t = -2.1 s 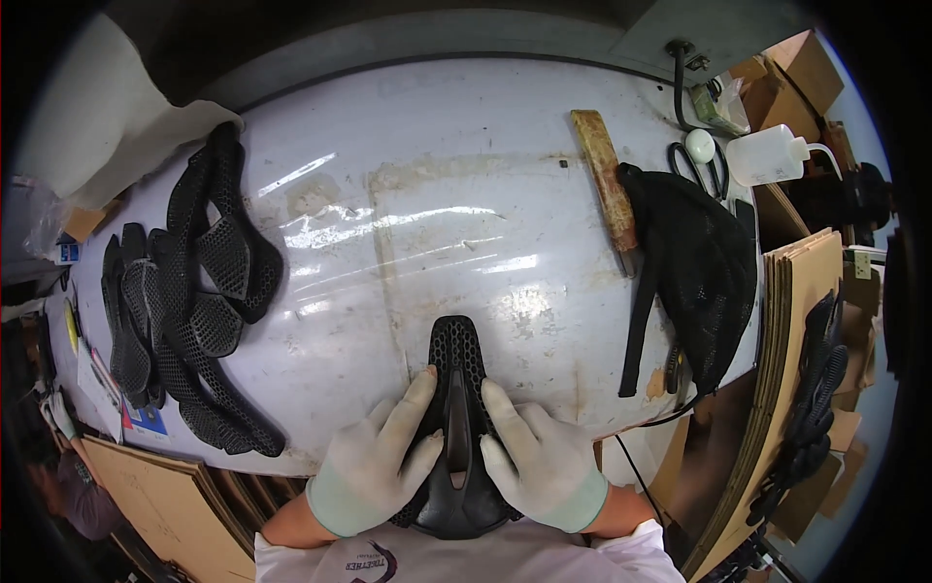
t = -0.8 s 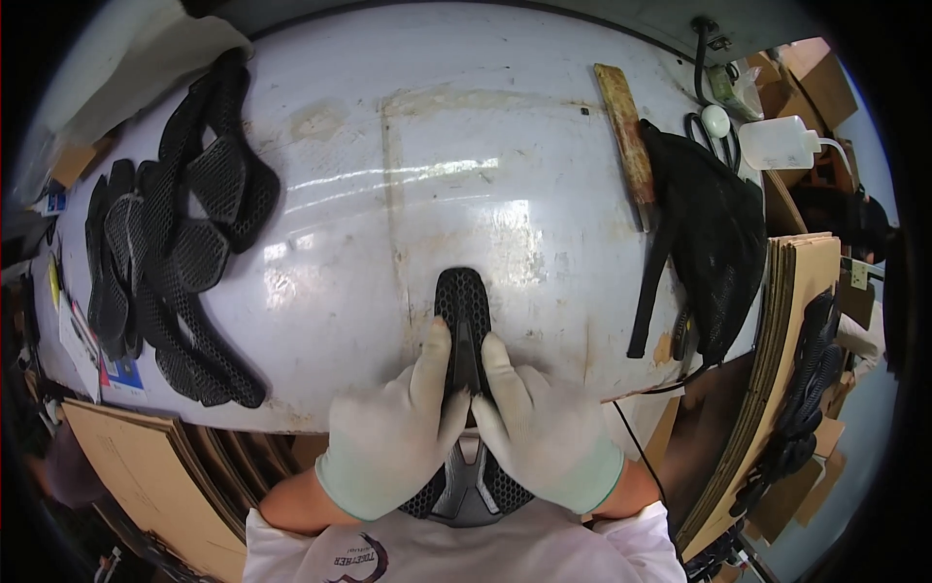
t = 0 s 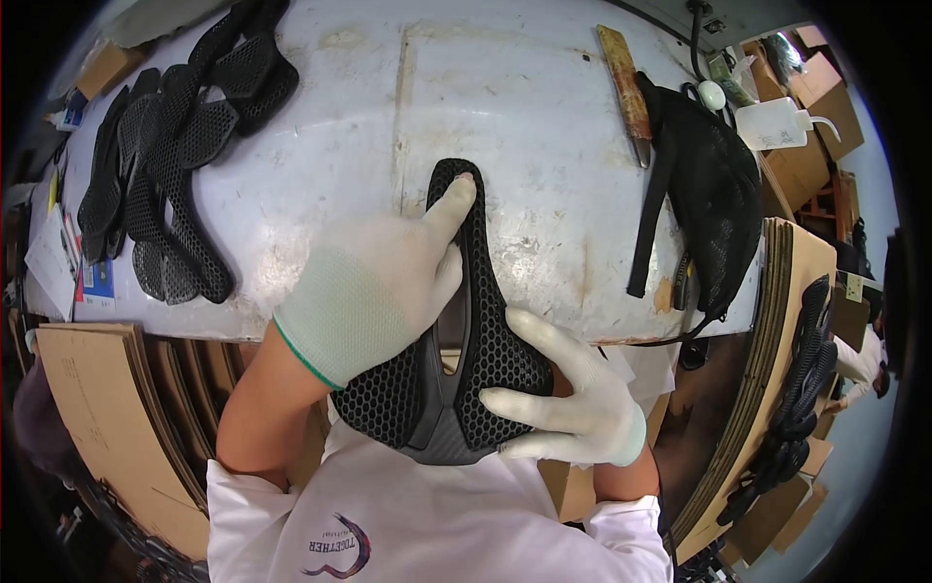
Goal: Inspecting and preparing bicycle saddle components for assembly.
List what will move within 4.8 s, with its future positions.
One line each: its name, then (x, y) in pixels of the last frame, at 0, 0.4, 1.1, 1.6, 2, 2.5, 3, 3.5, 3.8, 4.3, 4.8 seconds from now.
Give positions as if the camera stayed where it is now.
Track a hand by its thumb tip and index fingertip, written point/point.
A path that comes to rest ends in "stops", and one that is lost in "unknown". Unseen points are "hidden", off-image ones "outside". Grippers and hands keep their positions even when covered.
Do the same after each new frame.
black honeycomb bicycle saddle: (453, 338) (453, 341) (458, 338) (456, 335) (453, 337) (444, 337) (446, 336) (445, 331) (445, 333) (442, 337) (416, 414)
left hand: (445, 252)/(460, 181) (442, 251)/(459, 181) (443, 249)/(455, 191) (445, 258)/(460, 197) (418, 347)/(424, 254) (396, 461)/(405, 366) (389, 471)/(407, 373) (392, 419)/(410, 379) (391, 415)/(417, 397) (381, 321)/(374, 248) (404, 415)/(399, 326)
right hand: (505, 458)/(487, 399) (504, 456)/(488, 402) (488, 484)/(479, 404) (492, 422)/(473, 396) (500, 413)/(481, 389) (496, 416)/(477, 386) (494, 415)/(476, 388) (491, 415)/(471, 392) (489, 419)/(470, 392) (482, 425)/(469, 396) (479, 488)/(460, 478)

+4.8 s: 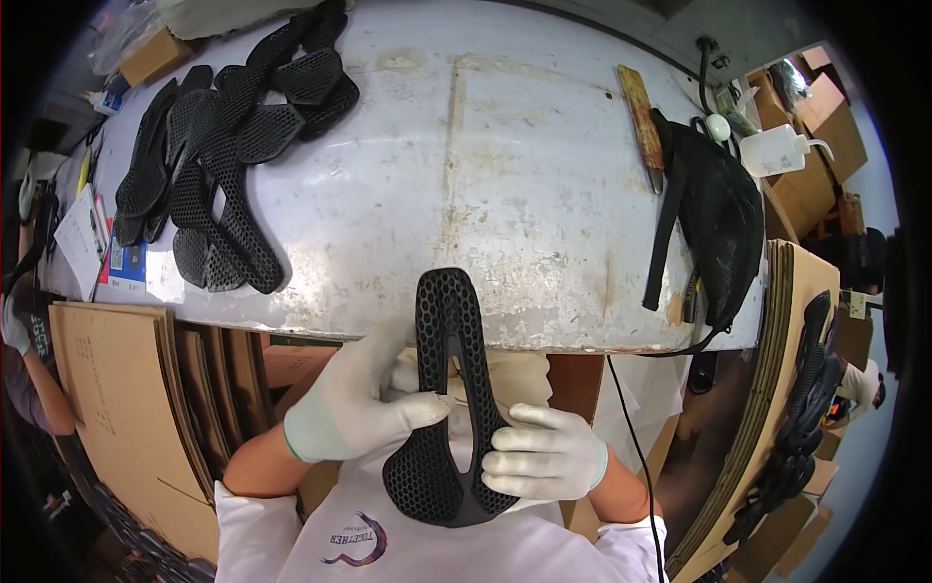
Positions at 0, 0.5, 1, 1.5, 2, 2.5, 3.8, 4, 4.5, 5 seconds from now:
black honeycomb bicycle saddle: (453, 408) (464, 442) (451, 437) (458, 458) (447, 454) (422, 427) (416, 410) (410, 415) (429, 424) (400, 413)
left hand: (448, 402)/(442, 325) (457, 445)/(465, 373) (446, 438)/(455, 371) (441, 477)/(456, 441) (443, 488)/(451, 445) (445, 468)/(439, 432) (208, 437)/(294, 374) (264, 469)/(329, 396) (315, 434)/(363, 398) (329, 469)/(339, 408)
right hand: (504, 486)/(488, 475) (473, 408)/(457, 383) (458, 456)/(449, 381) (437, 503)/(476, 454) (441, 489)/(480, 460) (445, 482)/(489, 454) (533, 461)/(545, 417) (590, 430)/(558, 407) (591, 467)/(571, 418) (474, 446)/(494, 398)

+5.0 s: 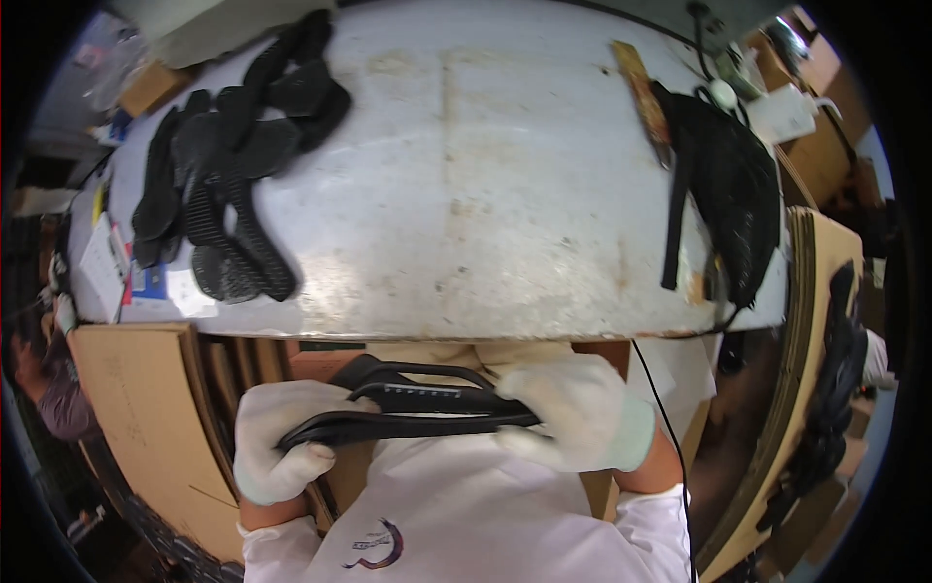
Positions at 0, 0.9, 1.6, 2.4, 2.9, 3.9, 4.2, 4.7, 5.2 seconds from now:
black honeycomb bicycle saddle: (415, 410) (435, 420) (426, 425) (427, 418) (437, 404) (453, 354) (454, 353) (459, 357) (463, 347)
left hand: (341, 465)/(356, 406) (341, 470)/(357, 413) (310, 468)/(340, 414) (403, 493)/(383, 423) (438, 498)/(420, 421) (416, 423)/(419, 381) (438, 427)/(425, 380) (430, 408)/(413, 377) (429, 396)/(417, 358)
right hand: (493, 441)/(512, 391) (503, 472)/(505, 409) (498, 483)/(485, 407) (468, 449)/(506, 394) (467, 433)/(521, 381) (486, 415)/(570, 371) (481, 420)/(566, 373) (476, 416)/(559, 380) (475, 403)/(558, 352)

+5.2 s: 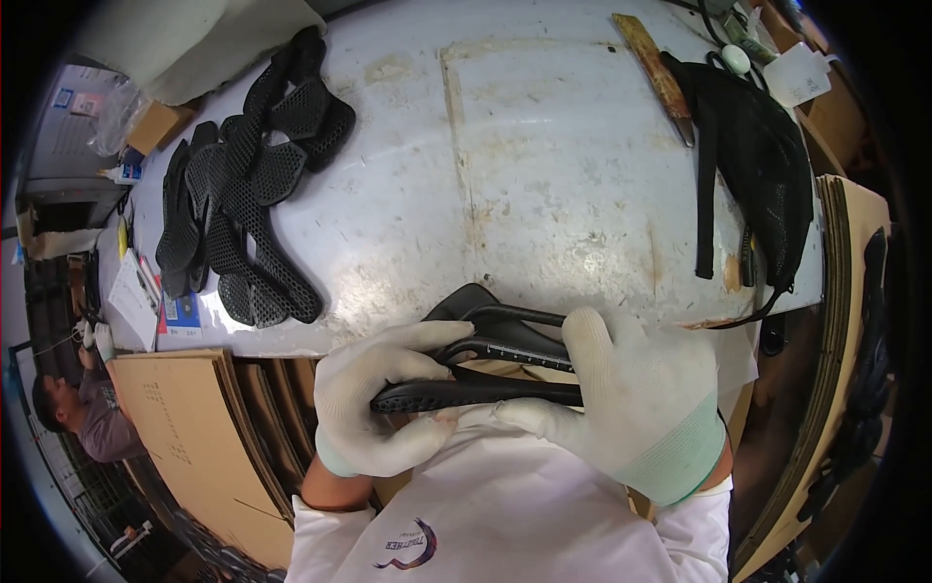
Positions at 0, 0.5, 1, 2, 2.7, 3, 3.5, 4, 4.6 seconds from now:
black honeycomb bicycle saddle: (488, 357) (488, 354) (485, 351) (514, 341) (522, 303) (491, 305) (495, 378) (503, 427) (505, 414)
left hand: (456, 409)/(442, 373) (439, 413)/(441, 376) (478, 405)/(423, 366) (476, 443)/(497, 341) (508, 433)/(475, 283) (500, 435)/(486, 305) (472, 429)/(490, 408) (468, 472)/(491, 435) (488, 463)/(492, 419)
right hand: (504, 413)/(587, 354) (507, 414)/(590, 354) (498, 400)/(580, 347) (533, 379)/(601, 312) (564, 349)/(534, 292) (540, 372)/(505, 339) (574, 429)/(602, 290) (541, 470)/(544, 428) (518, 464)/(533, 404)

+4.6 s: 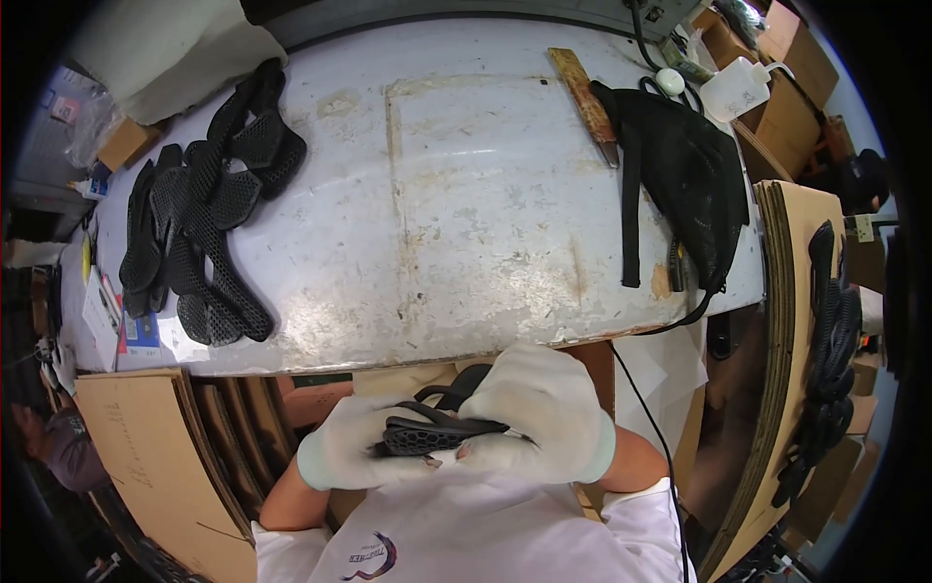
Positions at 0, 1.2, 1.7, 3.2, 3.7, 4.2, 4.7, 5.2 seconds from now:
black honeycomb bicycle saddle: (441, 423) (447, 380) (445, 372) (439, 370) (449, 368) (453, 369) (445, 363) (426, 385)
left hand: (431, 471)/(431, 430) (468, 449)/(461, 391) (465, 446)/(472, 393) (465, 449)/(454, 385) (454, 433)/(459, 382) (450, 427)/(447, 386) (453, 430)/(449, 384) (426, 425)/(437, 404)
right hand: (454, 466)/(463, 410) (470, 422)/(489, 373) (489, 419)/(494, 383) (474, 416)/(478, 374) (468, 430)/(481, 381) (478, 418)/(481, 387) (455, 412)/(466, 350) (502, 383)/(486, 311)

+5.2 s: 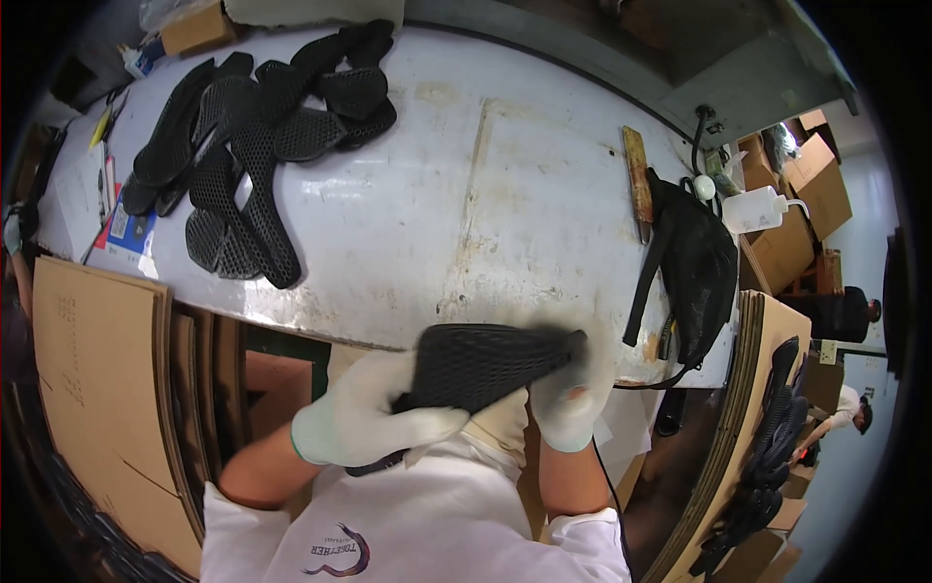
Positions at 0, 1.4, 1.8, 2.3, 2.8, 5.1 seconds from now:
black honeycomb bicycle saddle: (459, 382) (458, 438) (476, 441) (476, 438) (475, 441) hidden
left hand: (448, 421)/(460, 403) (437, 424)/(436, 374) (471, 441)/(468, 377) (477, 441)/(470, 387) (467, 413)/(453, 400) (339, 228)/(330, 182)
right hand: (546, 393)/(525, 328) (480, 387)/(482, 386) (501, 430)/(502, 382) (494, 429)/(505, 395) (568, 401)/(492, 406) (743, 409)/(747, 398)

